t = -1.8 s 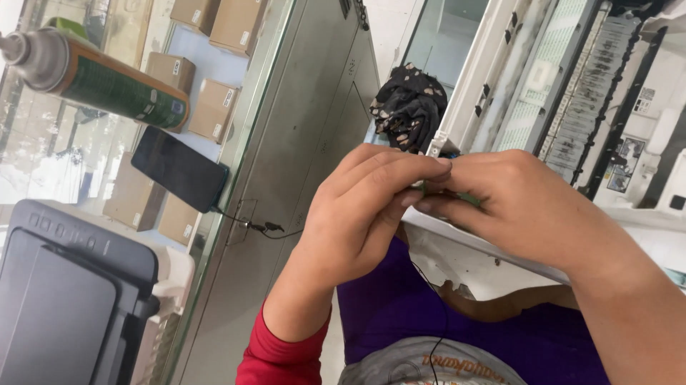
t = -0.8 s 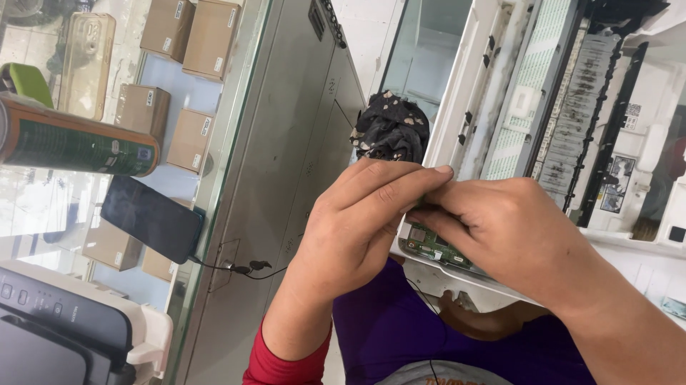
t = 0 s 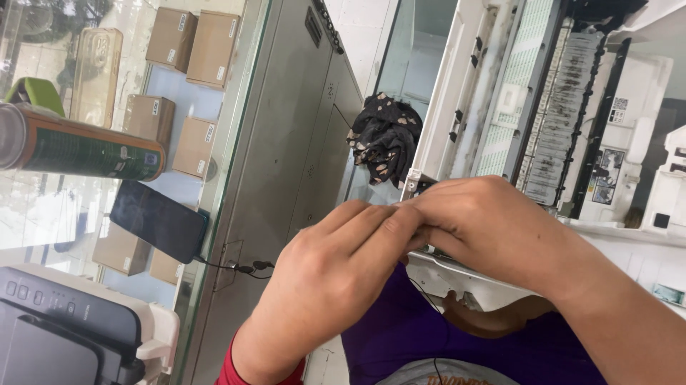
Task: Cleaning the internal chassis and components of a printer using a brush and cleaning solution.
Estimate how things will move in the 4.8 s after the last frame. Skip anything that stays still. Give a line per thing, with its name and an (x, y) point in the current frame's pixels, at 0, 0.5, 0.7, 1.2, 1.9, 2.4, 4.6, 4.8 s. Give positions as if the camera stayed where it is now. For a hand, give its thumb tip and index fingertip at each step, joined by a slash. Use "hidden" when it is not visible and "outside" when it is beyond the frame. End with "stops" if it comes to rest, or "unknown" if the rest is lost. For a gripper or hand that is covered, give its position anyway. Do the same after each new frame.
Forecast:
left hand: (406, 224)/(410, 219) (468, 220)/(384, 242) (397, 231)/(413, 239) (460, 240)/(405, 220) (444, 217)/(381, 232) (474, 226)/(384, 235) outside outside
right hand: (410, 234)/(410, 241) (416, 218)/(417, 222) (423, 229)/(443, 242) (411, 241)/(425, 229) (413, 242)/(385, 208) (444, 217)/(416, 219) outside outside

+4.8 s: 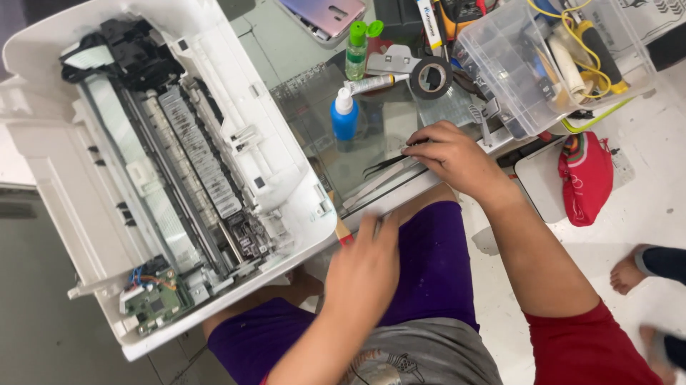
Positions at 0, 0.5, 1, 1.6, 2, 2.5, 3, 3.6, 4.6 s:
green-handled screwdriver: hidden hidden (341, 313) outside outside outside outside (101, 379) (174, 346)
black tweezers: (390, 161) (419, 150) (372, 298) outside outside outside outside (95, 353) (198, 316)
left hand: (384, 241)/(390, 219) (406, 166)/(402, 160) (364, 312)/(364, 295) outside/(201, 384) outside outside (86, 384)/outside (97, 347)/(90, 358) (191, 316)/(204, 314)
right hand: (414, 156)/(403, 153) (425, 152)/(415, 152) (426, 171)/(416, 152) outside/(187, 380) (207, 384)/(200, 373) (226, 383)/(219, 379) (262, 329)/(252, 328) (275, 313)/(264, 314) (257, 313)/(253, 267)

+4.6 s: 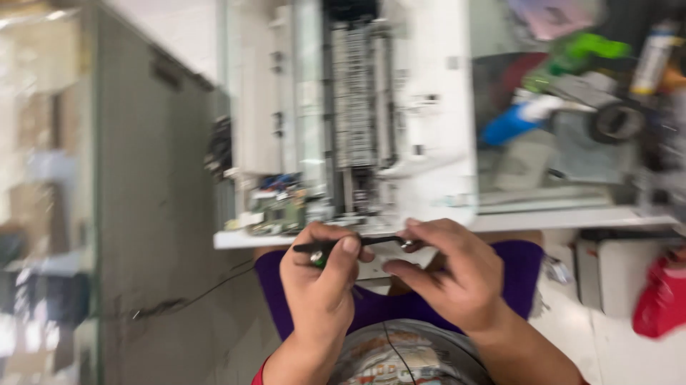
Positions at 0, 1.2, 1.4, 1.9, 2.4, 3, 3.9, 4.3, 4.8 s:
green-handled screwdriver: (320, 258) (388, 298) (384, 299) (389, 305) (393, 306) (395, 305) (344, 319) (345, 320) (348, 310)
black tweezers: (348, 243) (417, 286) (410, 287) (413, 290) (416, 292) (412, 294) (369, 302) (370, 305) (376, 291)
small black magnet piece: hidden (557, 172) (574, 165) (556, 164) (555, 166) (546, 168) stops
left hand: (348, 240)/(349, 243) (420, 288)/(412, 283) (416, 289)/(409, 285) (422, 296)/(416, 291) (427, 301)/(419, 293) (429, 300)/(424, 290) (381, 307)/(376, 298) (382, 307)/(377, 297) (382, 297)/(379, 286)
right hand: (392, 265)/(416, 224) (557, 180)/(558, 166) (575, 170)/(570, 162) (563, 168)/(560, 161) (557, 173)/(562, 160) (567, 180)/(569, 176) (450, 269)/(452, 265) (445, 266)/(452, 261) (434, 267)/(442, 253)

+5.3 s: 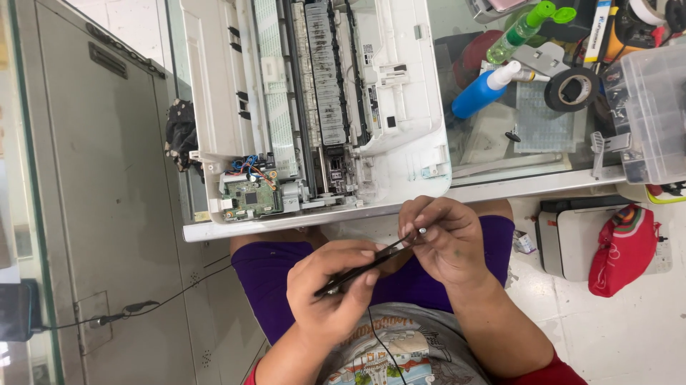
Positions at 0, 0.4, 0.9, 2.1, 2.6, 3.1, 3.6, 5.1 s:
green-handled screwdriver: (334, 289) (342, 289) (351, 290) (363, 283) (361, 281) (331, 260) (388, 272) (303, 256)
black tweezers: (363, 267) (393, 253) (373, 271) (380, 265) (375, 262) (348, 233) (397, 233) (370, 215)
small silver screw: (422, 230) (428, 222) (425, 233) (421, 227) (415, 225) (372, 194) (404, 167) hidden
left hand: (372, 271)/(368, 260) (384, 273)/(393, 265) (387, 267)/(388, 257) (393, 258)/(393, 250) (386, 253)/(386, 249) (355, 225)/(355, 222) (410, 222)/(398, 208) (321, 239)/(323, 240)
right hand: (429, 232)/(421, 227) (430, 229)/(434, 221) (427, 236)/(426, 229) (428, 232)/(421, 224) (423, 227)/(420, 204) (364, 199)/(366, 218) (412, 190)/(413, 199) (357, 227)/(356, 217)

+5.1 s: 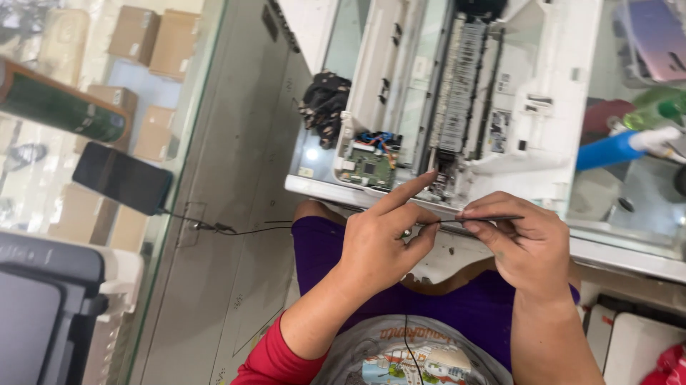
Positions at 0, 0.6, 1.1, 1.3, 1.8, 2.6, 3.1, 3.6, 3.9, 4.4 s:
green-handled screwdriver: (407, 232) (266, 204) (238, 146) (248, 145) (265, 135) (316, 140) (319, 140) (323, 140) (320, 144) (316, 160)
black tweezers: (482, 218) (412, 161) (394, 129) (387, 118) (371, 122) hidden hidden hidden hidden hidden
left hand: (428, 223)/(432, 224) (272, 210)/(281, 187) (246, 145)/(247, 135) (256, 146)/(254, 133) (268, 136)/(270, 121) (332, 138)/(322, 127) (335, 137)/(325, 128) (338, 137)/(330, 128) (334, 139)/(325, 130) (327, 158)/(329, 142)
right hand: (464, 225)/(468, 216) (394, 165)/(397, 157) (387, 142)/(377, 129) (385, 131)/(369, 120) (374, 130)/(358, 126) (378, 135)/(349, 137) (372, 130)/(346, 140) (361, 138)/(341, 141) (359, 146)/(348, 145) (364, 148)/(368, 153)

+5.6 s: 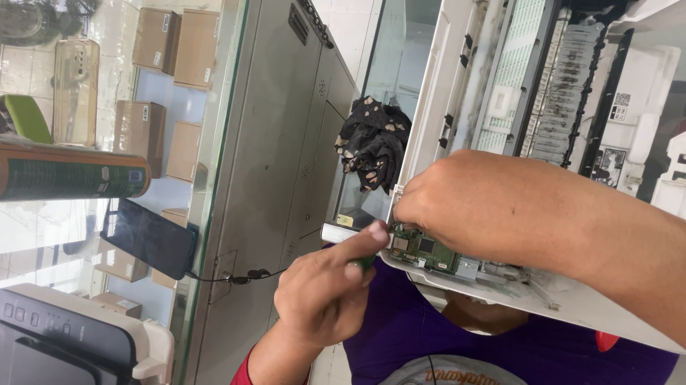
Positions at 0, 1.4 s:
left hand: (361, 265)/(364, 267) (378, 276)/(367, 274)
right hand: (449, 213)/(447, 242) (439, 231)/(437, 254)

